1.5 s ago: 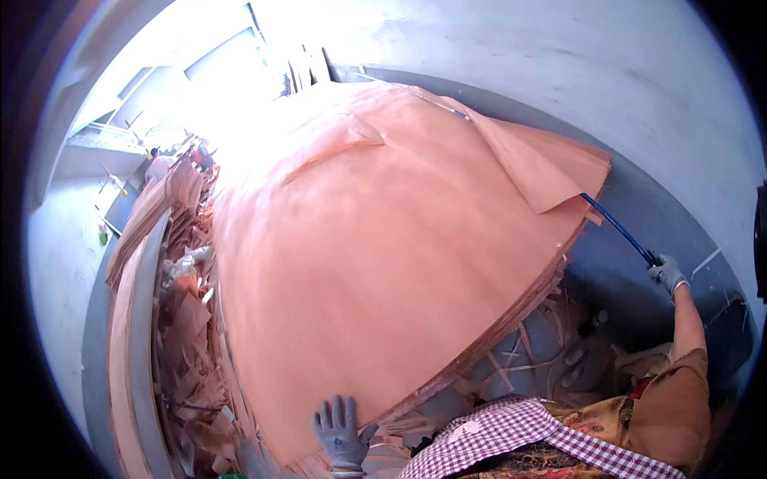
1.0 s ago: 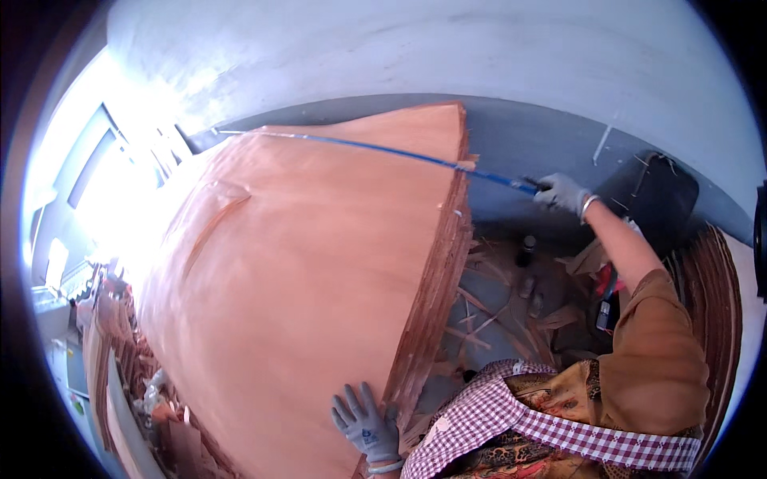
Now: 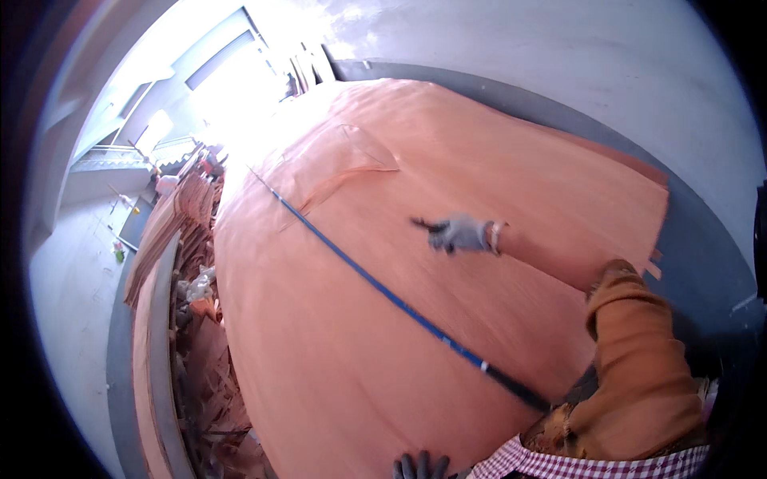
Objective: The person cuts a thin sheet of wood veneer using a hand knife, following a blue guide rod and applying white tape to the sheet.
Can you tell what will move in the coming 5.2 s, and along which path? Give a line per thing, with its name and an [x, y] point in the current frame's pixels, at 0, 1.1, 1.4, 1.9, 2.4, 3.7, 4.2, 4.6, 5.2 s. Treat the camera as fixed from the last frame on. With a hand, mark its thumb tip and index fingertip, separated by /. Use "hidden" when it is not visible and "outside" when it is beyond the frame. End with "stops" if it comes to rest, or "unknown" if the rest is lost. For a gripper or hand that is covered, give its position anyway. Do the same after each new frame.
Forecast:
blue guide rod: [366, 275] [366, 275] [366, 275] [366, 275] [335, 253] outside outside outside outside
black hand knife: [425, 225] [382, 145] [375, 171] [372, 182] [364, 251] outside outside outside outside
small veneer sliver: [326, 192] [326, 192] [332, 190] [318, 197] [308, 272] outside outside hidden hidden
left hand: [457, 474]/[446, 454] [417, 476]/[422, 478] [456, 472]/[454, 458] [458, 469]/[448, 457] [459, 475]/[440, 458] outside unknown
right hand: [431, 243]/[434, 247] [383, 157]/[384, 157] [387, 172]/[385, 169] [374, 198]/[372, 199] [363, 269]/[372, 272] outside outside outside outside

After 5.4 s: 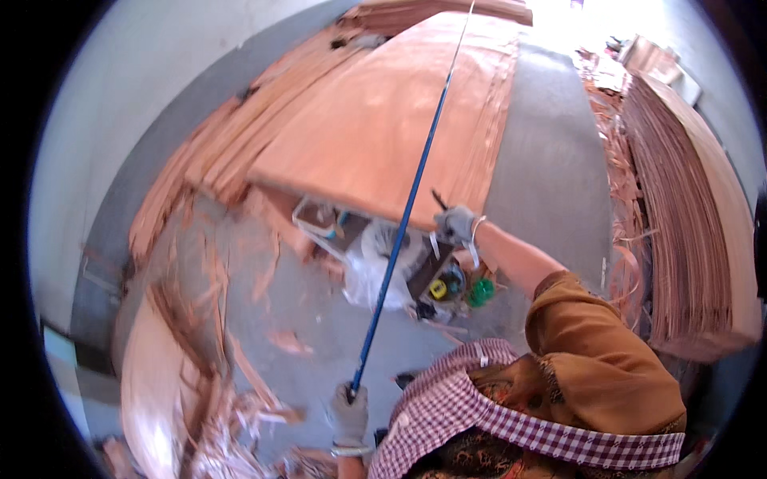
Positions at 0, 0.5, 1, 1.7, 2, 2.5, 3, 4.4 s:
blue guide rod: [411, 200] [399, 163] [383, 109] [364, 114] [367, 115] [329, 219] [339, 219] [486, 356]
black hand knife: [441, 202] [434, 215] [433, 219] [429, 192] [359, 142] [286, 154] [367, 179] [525, 310]
large veneer sheet with a split: [401, 120] [401, 120] [409, 115] [394, 117] [380, 115] [385, 121] [370, 117] [405, 129]
left hand: [361, 392]/[355, 392] [323, 310]/[319, 309] [317, 235]/[313, 237] [312, 224]/[317, 226] [309, 238]/[313, 244] [325, 230]/[331, 238] [334, 221]/[341, 233] [252, 216]/[263, 214]
right hand: [432, 217]/[435, 224] [427, 231]/[443, 229] [433, 231]/[445, 232] [421, 205]/[427, 209] [349, 156]/[355, 164] [287, 166]/[292, 169] [356, 183]/[355, 191] [508, 314]/[506, 320]

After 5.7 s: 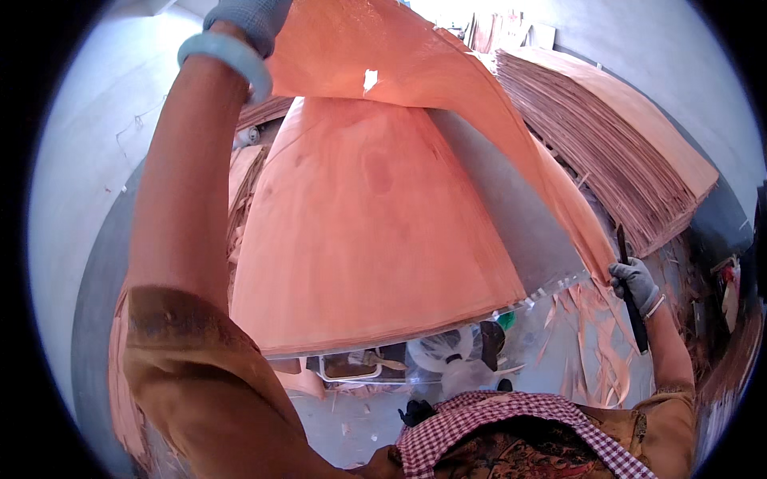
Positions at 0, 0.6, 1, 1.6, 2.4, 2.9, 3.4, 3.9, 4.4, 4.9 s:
blue guide rod: [636, 326] [644, 332] [638, 305] [624, 302] [598, 190] [541, 184] [539, 187] [531, 186] [526, 205] [447, 233]
black hand knife: [622, 245] [631, 280] [625, 253] [611, 260] [632, 268] [601, 268] [598, 279] [590, 273] [566, 250] [549, 304]
large veneer sheet with a split: [413, 66] [455, 190] [466, 185] [462, 185] [471, 188] [484, 190] [492, 196] [485, 199] [503, 219] [474, 209]
left hand: outside [386, 362]/[387, 358] [390, 326]/[388, 327] [403, 309]/[399, 311] [430, 303]/[431, 303] [478, 282]/[481, 280] [481, 299]/[488, 296] [503, 307]/[509, 305] [522, 296]/[531, 301] [474, 330]/[485, 337]
right hand: [613, 267]/[614, 271] [626, 294]/[626, 296] [622, 262]/[620, 263] [610, 264]/[610, 265] [627, 273]/[628, 277] [598, 280]/[598, 283] [591, 288]/[593, 292] [589, 282]/[590, 288] [564, 263]/[564, 271] [545, 312]/[540, 320]

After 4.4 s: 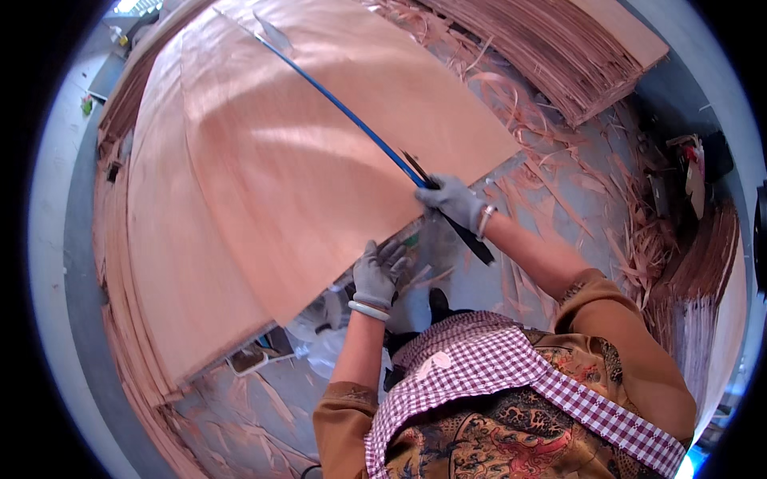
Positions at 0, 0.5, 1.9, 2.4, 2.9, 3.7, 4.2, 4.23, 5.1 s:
blue guide rod: [355, 119] [251, 207] [176, 274] stops
black hand knife: [419, 171] [403, 256] [374, 328] [353, 321] [358, 330] [391, 333] [357, 231] [334, 267] [279, 343]
large veneer sheet with a split: [336, 144] [295, 154] stops
clear plastic bag: [324, 347] [324, 347] [350, 342] [330, 337] [353, 330] [350, 364] [342, 352] stops
white tape strip: hidden hidden hidden hidden hidden [342, 330] [349, 320] [338, 333] [273, 361]
left hand: [372, 245]/[389, 246] [299, 325]/[320, 324] [342, 361]/[327, 350] [307, 331]/[311, 323] [313, 314]/[325, 308] [338, 356]/[337, 341] [341, 372]/[345, 370] [343, 376]/[348, 374] [243, 336]/[236, 329]
right hand: [418, 192]/[424, 200] [395, 272]/[398, 276] [374, 343]/[378, 343] [350, 344]/[354, 335] [351, 349]/[352, 342] [426, 398]/[373, 370] [368, 246]/[355, 237] [341, 272]/[322, 267] [282, 355]/[281, 346]

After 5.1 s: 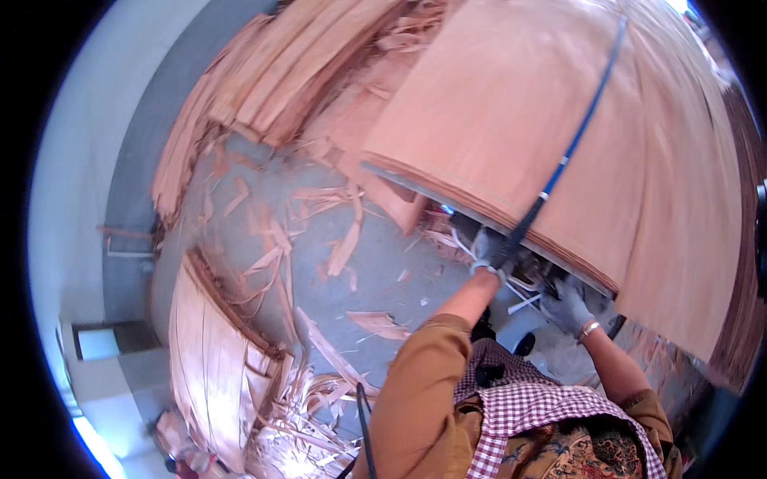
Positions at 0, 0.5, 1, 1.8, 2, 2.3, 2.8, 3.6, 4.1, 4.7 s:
black hand knife: [550, 287] [550, 284] [592, 335] [521, 280] [556, 315] [599, 363] [645, 421] [708, 389] hidden [751, 270]
white tape strip: [509, 285] [420, 269] [527, 298] [452, 245] [415, 259] [519, 326] [649, 407] [707, 385] [742, 349] [751, 270]
wooden-handled brush: [526, 272] [520, 272] [565, 303] [513, 268] [523, 266] [528, 276] hidden hidden hidden hidden
left hand: [509, 232]/[505, 216] [367, 322]/[359, 316] [515, 288]/[516, 284] [388, 233]/[389, 226] [358, 276]/[358, 267] [459, 370]/[461, 364] [628, 427]/[628, 425] [713, 338]/[713, 331] [691, 302]/[690, 284] [751, 265]/[751, 264]
right hand: [541, 299]/[543, 289] [543, 296]/[542, 287] [575, 344]/[575, 333] [522, 290]/[523, 285] [525, 292]/[525, 289] [529, 314]/[531, 306] [640, 428]/[641, 418] [706, 392]/[705, 388] [744, 347]/[743, 343] [751, 276]/[750, 272]

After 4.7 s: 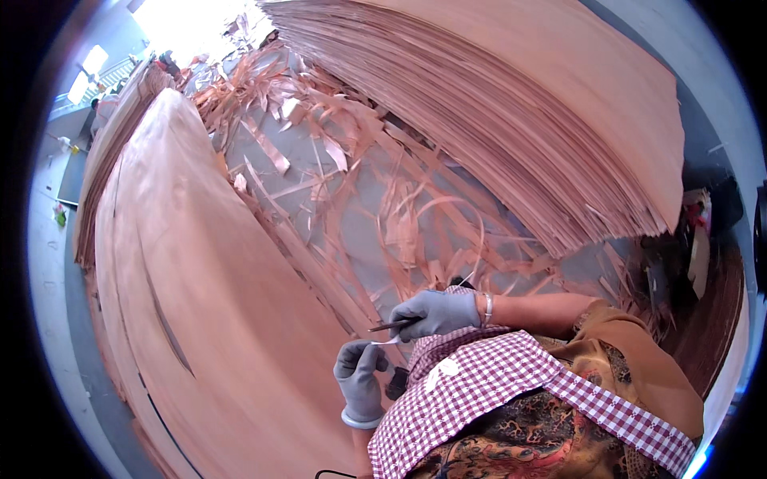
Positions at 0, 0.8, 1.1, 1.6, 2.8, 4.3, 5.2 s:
black hand knife: [395, 323] [283, 156] [267, 137] [389, 136] [356, 87] [194, 153] [197, 129]
large veneer sheet with a split: [228, 305] [228, 305] [228, 305] [228, 305] [228, 305] [228, 305] [183, 262]
white tape strip: [386, 342] [280, 168] [261, 144] [302, 194] [287, 161] [290, 263] hidden
long curled veneer strip: hidden [336, 99] [336, 99] [336, 99] [358, 108] [140, 234] [140, 234]
left hand: [370, 351]/[371, 345] [271, 172]/[275, 175] [250, 149]/[254, 149] [277, 207]/[278, 209] [256, 175]/[258, 176] [266, 306]/[279, 298] [275, 283]/[279, 275]
right hand: [403, 342]/[396, 334] [290, 159]/[290, 160] [270, 136]/[273, 140] [386, 153]/[390, 156] [353, 91]/[354, 93] [198, 152]/[198, 156] [198, 137]/[203, 136]

